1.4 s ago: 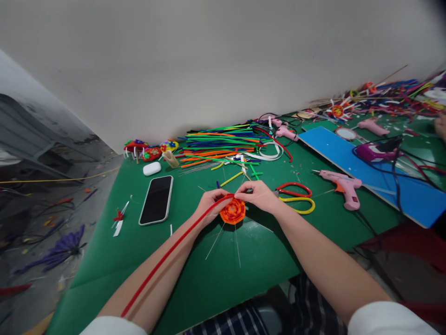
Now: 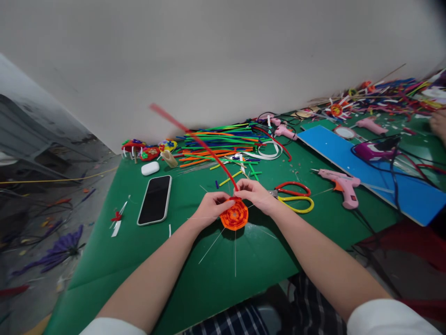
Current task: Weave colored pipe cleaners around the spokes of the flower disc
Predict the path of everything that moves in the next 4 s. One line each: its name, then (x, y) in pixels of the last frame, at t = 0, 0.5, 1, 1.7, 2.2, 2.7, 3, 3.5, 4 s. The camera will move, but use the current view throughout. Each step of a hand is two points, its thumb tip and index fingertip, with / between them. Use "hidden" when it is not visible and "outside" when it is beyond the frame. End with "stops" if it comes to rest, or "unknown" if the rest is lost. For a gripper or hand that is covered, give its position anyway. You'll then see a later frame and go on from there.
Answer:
orange woven flower disc with spokes: (234, 216) (236, 220) (226, 234) (213, 262) (214, 246) (216, 233) (228, 214) (234, 205) (232, 200)
long red pipe cleaner: (202, 143) (215, 162) (225, 184) (250, 188) (259, 191) (275, 189) (284, 185) (291, 185) (296, 196)
left hand: (235, 203)/(234, 204) (236, 206)/(236, 208) (235, 215)/(235, 215) (233, 235)/(237, 237) unknown
right hand: (236, 194)/(239, 192) (237, 196)/(237, 193) (251, 196)/(235, 192) (247, 192)/(246, 199) (239, 207)/(236, 201) (241, 205)/(243, 199) (244, 190)/(245, 187) (244, 184)/(244, 183) (244, 183)/(239, 178)

